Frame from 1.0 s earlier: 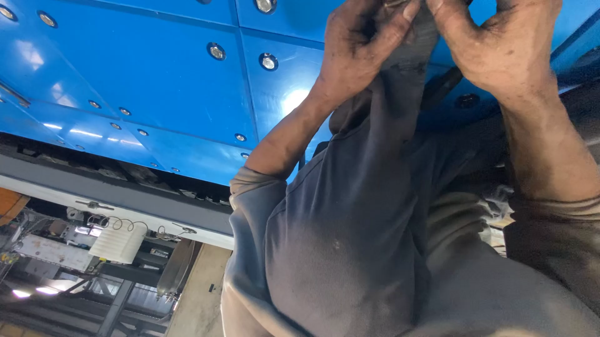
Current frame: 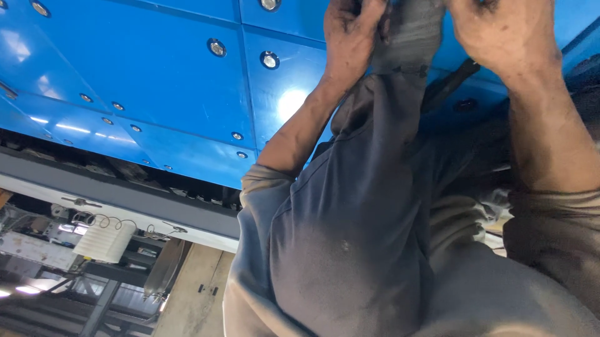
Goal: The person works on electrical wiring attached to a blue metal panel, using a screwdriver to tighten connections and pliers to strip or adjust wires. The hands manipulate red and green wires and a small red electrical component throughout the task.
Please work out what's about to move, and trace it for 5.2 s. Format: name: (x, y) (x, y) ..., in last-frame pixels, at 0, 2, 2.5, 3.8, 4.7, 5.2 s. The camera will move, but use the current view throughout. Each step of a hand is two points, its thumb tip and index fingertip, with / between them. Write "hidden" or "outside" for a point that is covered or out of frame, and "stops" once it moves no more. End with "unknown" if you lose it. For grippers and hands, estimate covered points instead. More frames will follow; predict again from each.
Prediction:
black plug insert with brass pins: hidden (394, 2) (419, 3) (411, 13) (418, 24) (421, 40)
left hand: outside/(380, 11) (408, 17)/(406, 0) (415, 29)/(405, 17) (409, 36)/(417, 14) (415, 50)/(423, 23) (423, 63)/(420, 45)
right hand: outside/(471, 10) outside (455, 13)/(456, 5) (442, 27)/(442, 14) (449, 33)/(447, 34) (444, 40)/(450, 39)

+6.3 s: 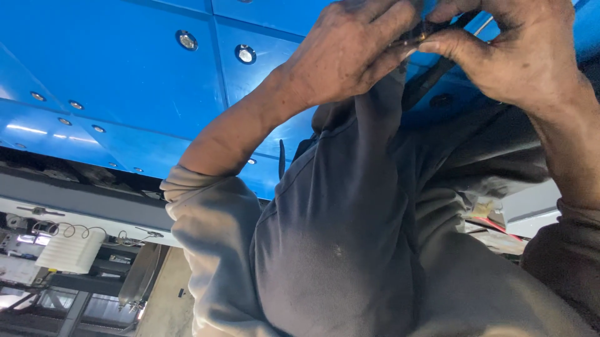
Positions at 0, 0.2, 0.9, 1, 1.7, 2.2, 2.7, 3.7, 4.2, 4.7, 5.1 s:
black plug insert with brass pins: (418, 34) (420, 32) (426, 14) (427, 14) (415, 16) (413, 18) (413, 26) (401, 5) (376, 4) stops
left hand: (403, 52)/(404, 28) (403, 53)/(402, 31) (416, 52)/(421, 22) (414, 52)/(419, 19) (403, 11)/(416, 2) (397, 15)/(406, 11) (401, 23)/(408, 11) (384, 16)/outside (359, 2)/outside outside outside
right hand: (425, 50)/(444, 26) (448, 50)/(455, 29) (456, 34)/(456, 25) (458, 35)/(458, 26) (441, 38)/(452, 19) (452, 35)/(451, 20) (450, 33)/(445, 28) (403, 26)/(411, 22) (460, 22)/(474, 12) (457, 3)/(461, 10) outside/(454, 1)

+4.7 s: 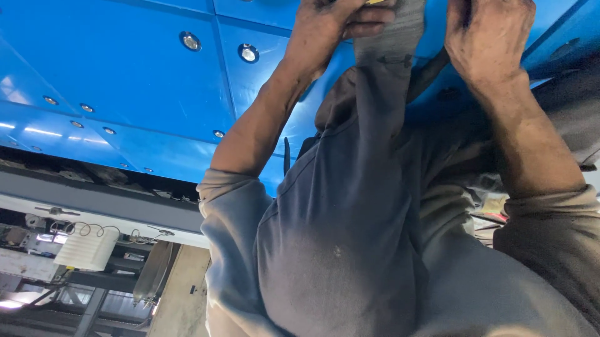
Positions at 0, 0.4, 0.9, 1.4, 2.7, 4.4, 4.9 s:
left hand: outside outside outside/(358, 3) outside (357, 14)/outside (371, 10)/(382, 3) (355, 6)/outside
right hand: outside/(464, 4) outside (425, 14)/outside (418, 8)/(421, 3) (416, 19)/(418, 8) (399, 30)/(408, 6) (414, 29)/(428, 4)

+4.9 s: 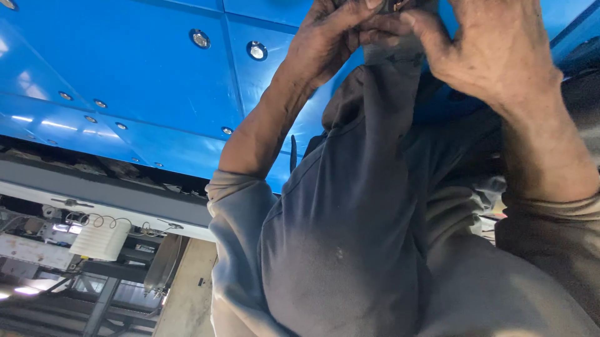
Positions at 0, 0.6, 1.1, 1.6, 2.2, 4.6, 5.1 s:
black plug insert with brass pins: (392, 6) (402, 10) (410, 17) (414, 29) (416, 16) hidden hidden
left hand: (365, 5)/outside (379, 18)/(394, 13) (411, 43)/outside (421, 54)/(423, 8) (407, 37)/outside (369, 11)/(372, 8) (381, 14)/(385, 4)
right hand: (425, 29)/(439, 4) (437, 12)/(436, 9) (444, 35)/(452, 11) (451, 56)/(456, 27) (449, 44)/(449, 19) outside/(490, 8) outside/(475, 6)

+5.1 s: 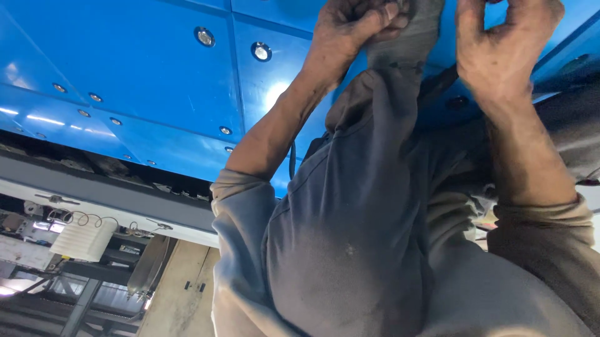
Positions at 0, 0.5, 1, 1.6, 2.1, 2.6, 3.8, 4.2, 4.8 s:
black plug insert with brass pins: hidden (394, 0) (399, 9) (385, 10) hidden hidden hidden hidden outside
small silver screw: hidden (410, 3) (412, 11) outside hidden hidden hidden hidden hidden
left hand: (387, 16)/(391, 6) (393, 23)/(396, 2) (398, 34)/outside (383, 33)/(378, 6) (310, 0)/outside (337, 10)/outside (332, 10)/(339, 3) (331, 11)/(340, 6) (338, 5)/outside
right hand: (477, 2)/(478, 11) (433, 19)/(432, 17) (425, 25)/(426, 22) (468, 16)/(468, 13) outside/(428, 10) outside outside unknown

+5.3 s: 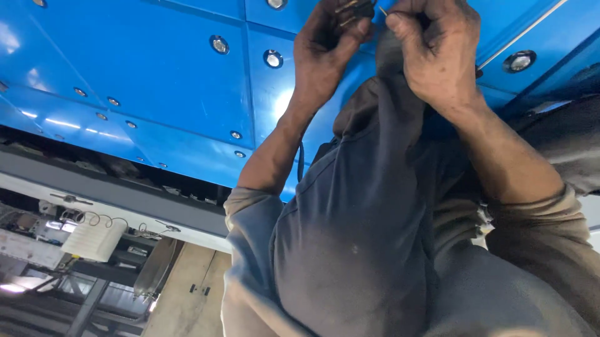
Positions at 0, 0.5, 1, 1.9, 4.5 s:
black plug insert with brass pins: (356, 10) (367, 13) (376, 10) (379, 36) hidden
left hand: (362, 29)/(355, 3) (374, 37)/(364, 5) (380, 33)/outside (377, 51)/(369, 28) (324, 21)/(343, 21)
right hand: (400, 21)/(402, 19) (393, 24)/(394, 23) (400, 18)/(401, 22) (402, 46)/(404, 29) unknown

